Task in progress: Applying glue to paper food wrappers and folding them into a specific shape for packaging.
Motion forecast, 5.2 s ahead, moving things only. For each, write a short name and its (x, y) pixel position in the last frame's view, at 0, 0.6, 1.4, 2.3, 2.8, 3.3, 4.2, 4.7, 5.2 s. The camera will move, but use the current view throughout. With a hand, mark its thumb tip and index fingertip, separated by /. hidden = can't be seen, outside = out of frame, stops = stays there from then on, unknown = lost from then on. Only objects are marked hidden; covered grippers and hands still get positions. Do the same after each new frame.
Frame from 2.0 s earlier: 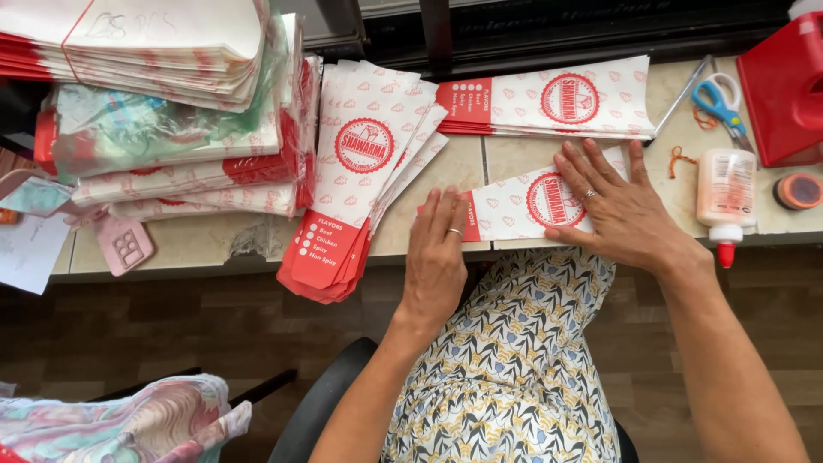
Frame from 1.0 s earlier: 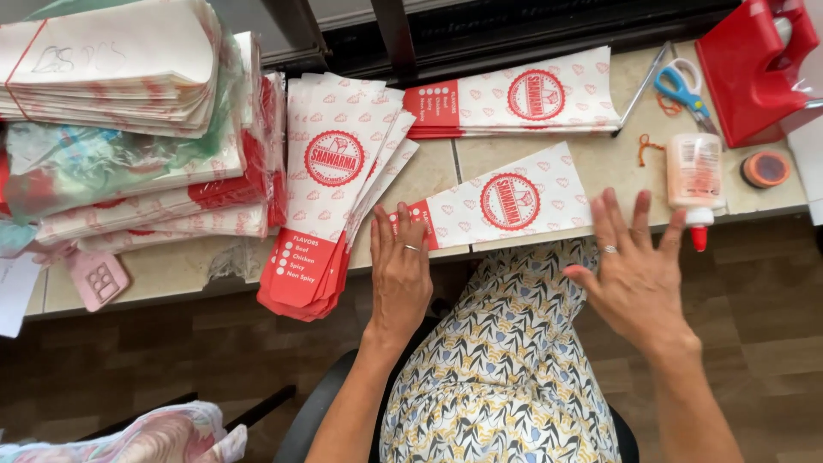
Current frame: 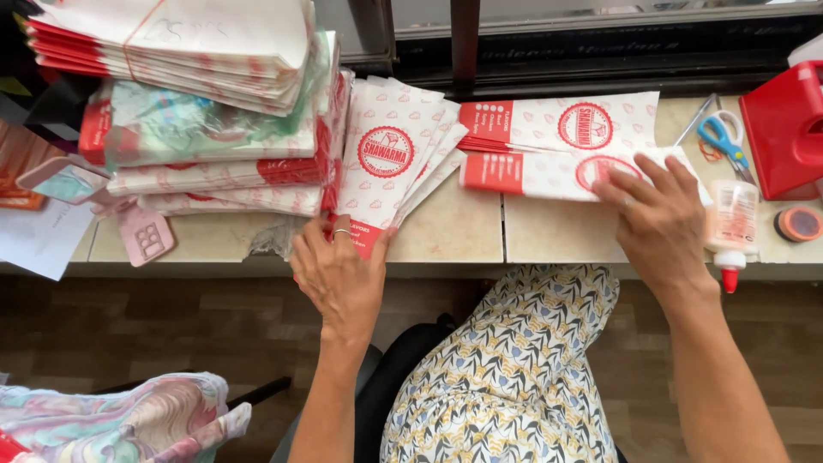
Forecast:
glue bottle with red nozzle: (732, 224) (729, 224) (668, 242) (584, 241) (650, 221) (725, 213) stops
red and white shawarma wrapper: (581, 175) (557, 216) (569, 219) (559, 208) (555, 220) (559, 218) (546, 225) stops
left hand: (391, 226)/(343, 222) (501, 248)/(502, 223) (495, 216)/(487, 213) (493, 203)/(492, 206) (504, 233)/(497, 230) (503, 249)/(498, 240) (484, 262)/(485, 253) (491, 260)/(487, 249) (485, 266)/(448, 211)
right hand: (630, 195)/(598, 187) (720, 225)/(778, 219) (645, 243)/(677, 250) (567, 247)/(596, 235) (666, 225)/(713, 197) (692, 214)/(691, 218) (599, 241)/(601, 244) (565, 248)/(596, 186) (563, 251)/(595, 185)

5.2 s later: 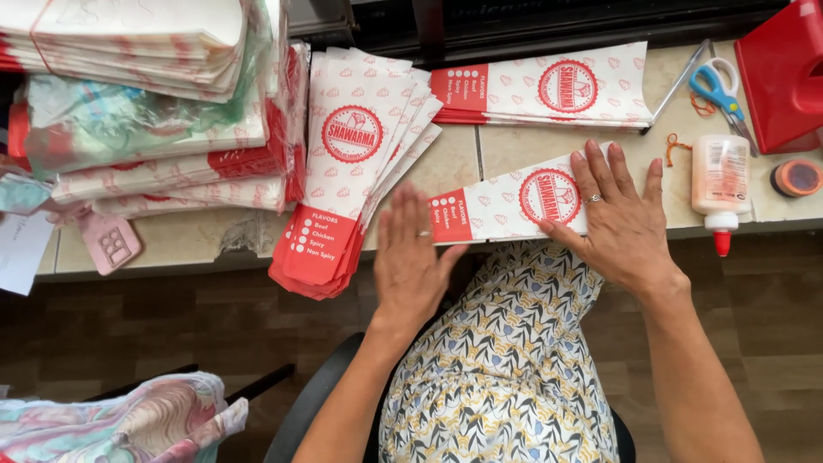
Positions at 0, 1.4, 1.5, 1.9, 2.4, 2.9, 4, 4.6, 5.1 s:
glue bottle with red nozzle: (721, 183) (721, 183) (721, 183) (718, 170) (766, 200) (693, 205) (507, 204) (756, 199) (707, 187)
red and white shawarma wrapper: (525, 202) (347, 168) stops
red and white shawarma wrapper: (544, 87) (543, 136) (545, 167) (539, 184) (540, 189) (548, 184) (551, 166) (546, 188) (543, 190)
left hand: (465, 246)/(422, 192) (359, 221)/(313, 207) (352, 214)/(308, 200) (474, 218)/(473, 195) (471, 208)/(475, 206) (472, 193)/(463, 188) (466, 183)/(467, 187) (478, 207)/(474, 200) (480, 225)/(477, 220)
right hand: (546, 225)/(577, 151) (580, 164)/(563, 155) (590, 192)/(570, 185) (707, 176)/(726, 163) (750, 202)/(773, 184) (677, 206)/(716, 204) (510, 213)/(521, 205) (745, 184)/(782, 189) (725, 166)/(758, 143)

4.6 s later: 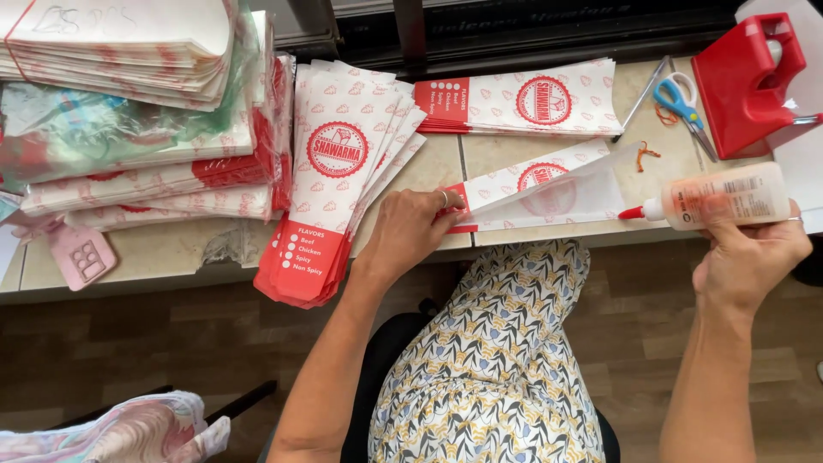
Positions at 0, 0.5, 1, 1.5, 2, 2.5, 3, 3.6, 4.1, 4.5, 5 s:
glue bottle with red nozzle: (716, 199) (673, 191) (670, 184) stops
red and white shawarma wrapper: (526, 193) (523, 195) (522, 194) (510, 201) (494, 205) (506, 204) (506, 203) (496, 204) (453, 190) (339, 171) (333, 161)
red and white shawarma wrapper: (519, 102) (519, 102) (519, 102) (519, 102) (519, 102) (519, 102) (519, 102) (519, 102) (519, 102) (515, 110) (529, 192)
left hand: (461, 212)/(457, 206) (463, 230)/(460, 226) (464, 229)/(461, 229) (447, 251)/(450, 237) (443, 251)/(445, 241) (470, 225)/(470, 206) (446, 261)/(396, 208) (463, 253)/(475, 232) (386, 239)/(382, 224) (303, 206)/(298, 199) (350, 203)/(303, 193)
right hand: (706, 187)/(738, 191) (687, 171)/(716, 149) (593, 216)/(597, 216) (578, 234)/(581, 226) (474, 220)/(479, 177) (561, 209)/(567, 166) (565, 208)/(570, 163) (510, 216)/(518, 175) (580, 134)/(585, 125) (547, 138)/(528, 124) (630, 179)/(635, 160)

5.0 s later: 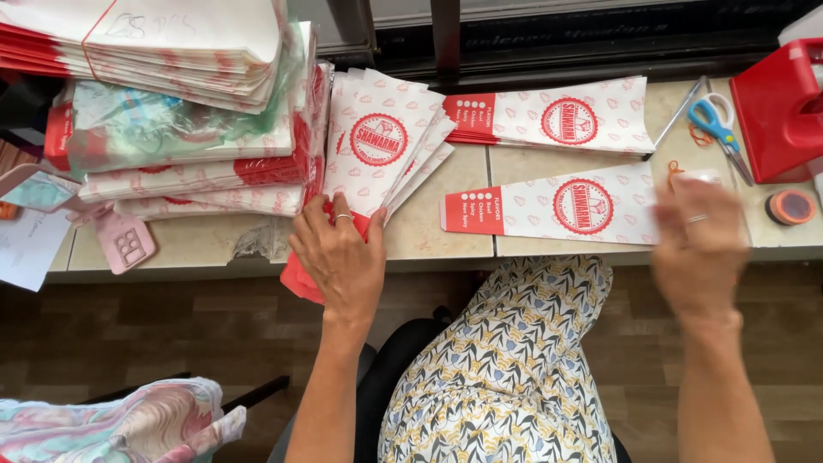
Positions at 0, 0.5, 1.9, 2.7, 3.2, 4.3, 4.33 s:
glue bottle with red nozzle: (697, 183) (774, 222) (725, 243) (498, 213) (715, 200) (707, 205) (707, 205)
red and white shawarma wrapper: (558, 207) (559, 208) (554, 209) (558, 190) (539, 206) (529, 206) (529, 207)
left hand: (380, 209)/(337, 196) (495, 237)/(504, 214) (484, 194)/(477, 192) (480, 179)/(481, 184) (479, 231)/(484, 218) (471, 255)/(477, 223) (468, 258)/(468, 223)
right hand: (663, 199)/(670, 181) (750, 218)/(774, 203) (717, 242)/(757, 255) (500, 223)/(517, 211) (730, 177)/(764, 180) (525, 222)/(535, 180) (523, 223)/(534, 180)

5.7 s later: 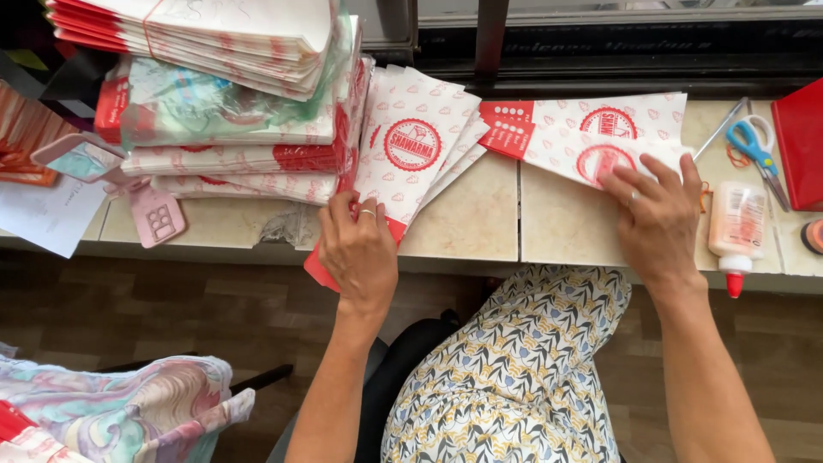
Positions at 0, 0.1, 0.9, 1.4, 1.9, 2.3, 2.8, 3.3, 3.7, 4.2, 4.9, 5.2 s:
glue bottle with red nozzle: (737, 226) (737, 226) (734, 232) (746, 242) (760, 242) (716, 239) (538, 226) (743, 217) (733, 213) stops
red and white shawarma wrapper: (581, 157) (576, 186) (565, 213) (570, 211) (571, 211) (573, 210) (581, 195) (569, 212) (570, 211) (566, 209) stops
left hand: (374, 204)/(370, 206) (374, 205)/(369, 211) (521, 239)/(516, 225) (517, 208)/(507, 204) (516, 203)/(509, 195) (516, 199)/(510, 202) (516, 191)/(513, 196) (523, 241)/(519, 227) (498, 228)/(498, 229) (478, 231)/(483, 226) (470, 224)/(478, 225) (473, 225)/(486, 227)
right hand: (625, 190)/(603, 177) (633, 227)/(602, 208) (723, 241)/(748, 224) (715, 242)/(724, 230) (737, 240)/(783, 246) (698, 242)/(732, 235) (525, 235)/(541, 219) (754, 199)/(786, 200) (662, 235)/(662, 228) (640, 243)/(637, 238) (631, 245)/(631, 240) (628, 247)/(631, 243)

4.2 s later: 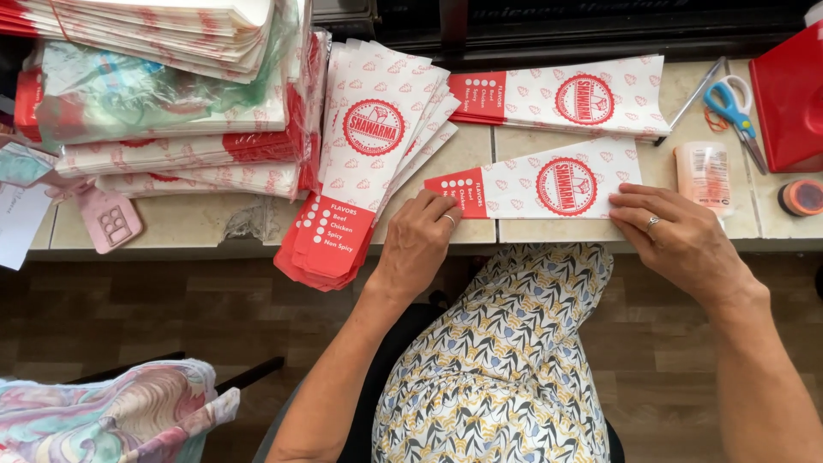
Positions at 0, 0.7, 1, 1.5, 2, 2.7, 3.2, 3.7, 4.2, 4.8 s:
red and white shawarma wrapper: (540, 186) (536, 187) (535, 187) (535, 187) (534, 194) (530, 194) (526, 197) (529, 195) (529, 209) (526, 203)
left hand: (451, 214)/(456, 209) (442, 207)/(450, 209) (445, 209)/(458, 210) (449, 217)/(457, 209) (481, 246)/(492, 222) (505, 246)/(483, 225) (479, 202)/(481, 176) (430, 210)/(434, 174) (481, 220)/(475, 181) (475, 214)/(461, 173)
right hand: (617, 218)/(614, 213) (607, 221)/(608, 215) (604, 223)/(608, 219) (599, 229)/(586, 208) (578, 250)/(579, 226) (524, 224)/(527, 171) (527, 225)/(526, 167) (524, 224)/(524, 166) (583, 220)/(609, 154) (557, 271)/(601, 200)

